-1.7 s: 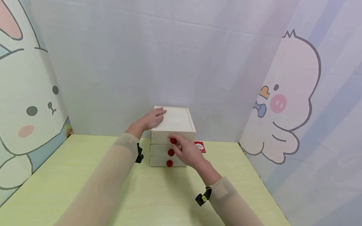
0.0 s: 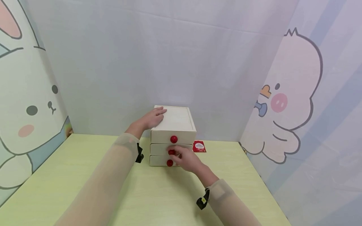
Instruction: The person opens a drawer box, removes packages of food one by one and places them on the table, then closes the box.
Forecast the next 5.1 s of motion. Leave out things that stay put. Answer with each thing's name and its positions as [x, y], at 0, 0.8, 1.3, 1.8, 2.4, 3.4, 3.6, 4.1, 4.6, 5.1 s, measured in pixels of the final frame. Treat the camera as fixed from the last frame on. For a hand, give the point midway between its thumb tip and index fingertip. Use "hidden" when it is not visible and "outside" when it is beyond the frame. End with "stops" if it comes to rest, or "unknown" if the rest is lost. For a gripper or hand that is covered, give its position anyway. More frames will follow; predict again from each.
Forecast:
white middle drawer with red knob: [166, 150] [167, 153] [168, 155] [168, 157] [168, 159] [170, 166] [170, 166] [171, 169] [171, 172] [171, 174]
right hand: [168, 157] [168, 161] [168, 164] [169, 166] [169, 170] [170, 177] [170, 178] [170, 181] [170, 185] [170, 188]

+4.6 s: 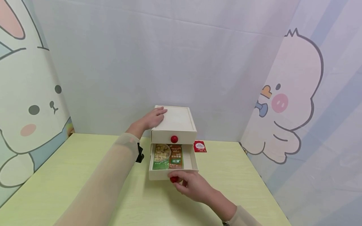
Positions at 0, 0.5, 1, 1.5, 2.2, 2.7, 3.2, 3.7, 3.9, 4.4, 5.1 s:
white middle drawer with red knob: [172, 171] [172, 174] [172, 176] stops
right hand: [170, 184] [170, 187] [171, 190] [171, 192] [170, 195] [170, 196] [173, 201] [176, 176] [172, 168] [171, 160] [172, 168]

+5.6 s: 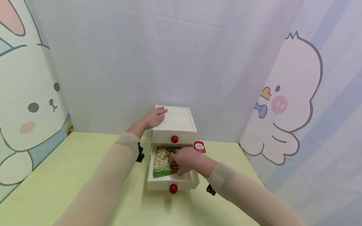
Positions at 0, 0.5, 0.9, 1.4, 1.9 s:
right hand: [173, 168] [175, 166] [179, 165] [182, 159] unknown

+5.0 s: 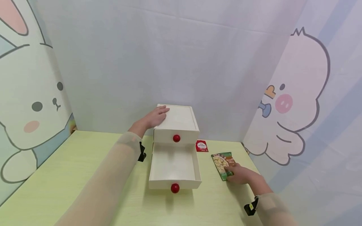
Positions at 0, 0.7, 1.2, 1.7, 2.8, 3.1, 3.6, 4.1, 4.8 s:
green and brown food packet: [224, 165] [220, 154] [218, 151] [218, 150] [218, 149] [221, 150] stops
right hand: [228, 175] [221, 163] [220, 159] [219, 157] [219, 156] [217, 153] [208, 158] [197, 167] [178, 192]

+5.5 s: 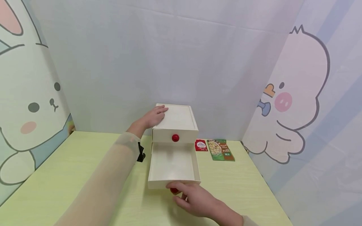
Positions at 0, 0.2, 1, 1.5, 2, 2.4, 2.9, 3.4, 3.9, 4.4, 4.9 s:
white middle drawer with red knob: [174, 169] [174, 169] [174, 167] [174, 165] [174, 163] [173, 162] [173, 160] [172, 157] [170, 155] [168, 152] [167, 149]
right hand: [169, 196] [169, 195] [170, 189] [170, 185] [169, 182] [169, 179] [170, 175] [169, 170] [169, 164] [169, 159] [169, 156]

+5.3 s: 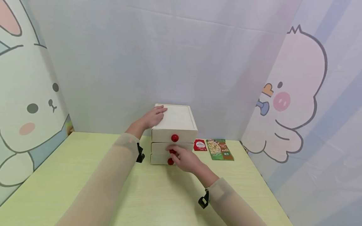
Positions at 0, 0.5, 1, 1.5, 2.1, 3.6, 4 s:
right hand: [168, 155] [168, 156] [170, 166] stops

